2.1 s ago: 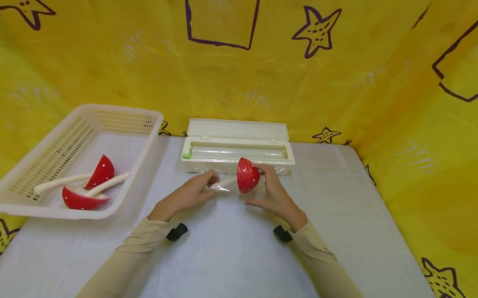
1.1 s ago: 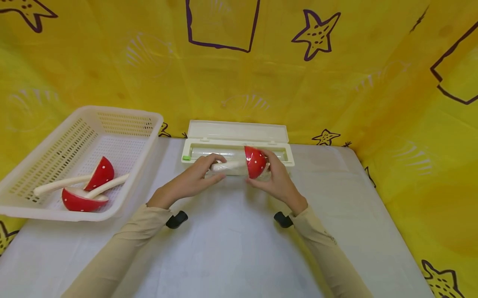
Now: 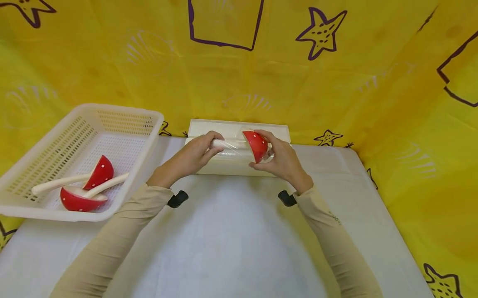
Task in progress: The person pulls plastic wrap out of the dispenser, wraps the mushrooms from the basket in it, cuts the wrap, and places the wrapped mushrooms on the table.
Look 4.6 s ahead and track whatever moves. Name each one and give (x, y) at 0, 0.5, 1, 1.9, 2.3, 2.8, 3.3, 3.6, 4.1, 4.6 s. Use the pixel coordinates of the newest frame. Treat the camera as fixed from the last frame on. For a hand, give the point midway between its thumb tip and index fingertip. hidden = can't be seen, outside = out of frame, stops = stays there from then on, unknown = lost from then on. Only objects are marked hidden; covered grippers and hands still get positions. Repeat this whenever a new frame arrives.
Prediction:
red and white mushroom-shaped ladle: (247, 146) (248, 140) (249, 134) (251, 128) (251, 124) (254, 121) (253, 138) (253, 154) (252, 185) (248, 207)
white plastic wrap dispenser: (239, 154) (239, 154) (239, 154) (239, 154) (239, 154) (238, 165) stops
sheet of clear plastic wrap: (235, 151) (235, 146) (236, 142) (237, 136) (237, 133) (240, 129) (239, 144) (237, 159) (237, 186) (234, 200)
left hand: (219, 146) (219, 140) (219, 135) (218, 130) (218, 126) (219, 124) (217, 140) (218, 157) (219, 189) (218, 216)
right hand: (250, 149) (251, 142) (252, 136) (254, 130) (255, 126) (257, 122) (255, 142) (257, 155) (260, 191) (256, 213)

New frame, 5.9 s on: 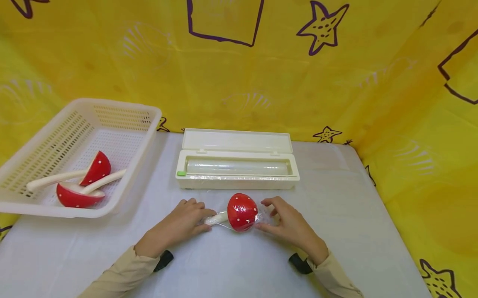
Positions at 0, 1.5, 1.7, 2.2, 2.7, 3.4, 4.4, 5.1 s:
left hand: (209, 225) (179, 175) (185, 177) (185, 174) (183, 168) stops
right hand: (256, 217) (208, 176) (198, 174) (182, 176) (177, 174) (180, 175) (190, 176) (192, 176)

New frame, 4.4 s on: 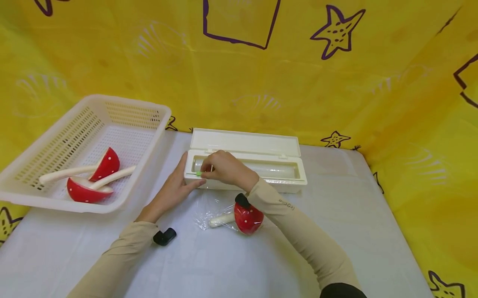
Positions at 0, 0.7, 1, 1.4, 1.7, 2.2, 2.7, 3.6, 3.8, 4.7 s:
right hand: (197, 176) (200, 176) (217, 176) (235, 178) (244, 179) (254, 180) (272, 181) (290, 182) (291, 182) (299, 179)

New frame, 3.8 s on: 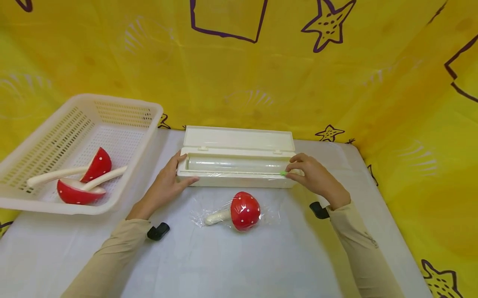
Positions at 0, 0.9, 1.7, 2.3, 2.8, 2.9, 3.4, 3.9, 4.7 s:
right hand: (285, 177) (294, 174) (290, 182) (285, 191) (263, 205) (257, 209) (253, 213) (253, 217) (253, 221)

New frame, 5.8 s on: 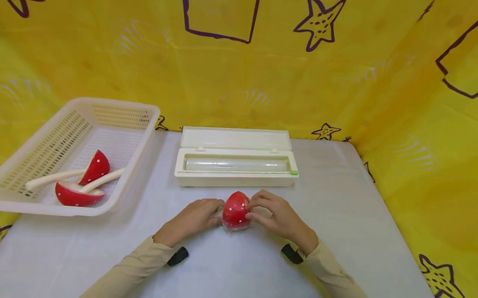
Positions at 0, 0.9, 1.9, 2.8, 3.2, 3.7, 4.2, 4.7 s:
red and white mushroom-shaped ladle: (235, 211) (241, 208) (242, 205) (251, 205) (255, 205) stops
sheet of clear plastic wrap: (235, 214) (239, 210) (240, 208) (247, 209) (251, 208) (252, 207) stops
right hand: (245, 213) (244, 199) (242, 202) (256, 202) (258, 202) (260, 204) (264, 204) (266, 203)

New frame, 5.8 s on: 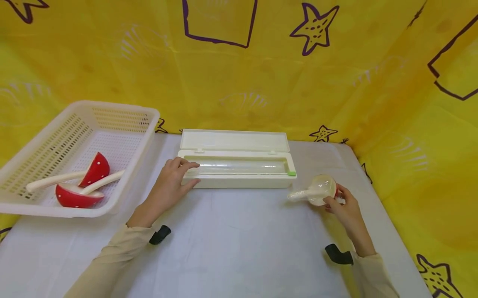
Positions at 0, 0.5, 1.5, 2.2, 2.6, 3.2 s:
red and white mushroom-shaped ladle: (317, 192) (327, 175) (331, 167) (332, 172) stops
sheet of clear plastic wrap: (314, 193) (324, 176) (328, 167) (330, 172) stops
left hand: (195, 175) (192, 169) (191, 172) (191, 169) stops
right hand: (330, 192) (339, 175) (341, 163) (272, 175) (270, 175) (268, 170)

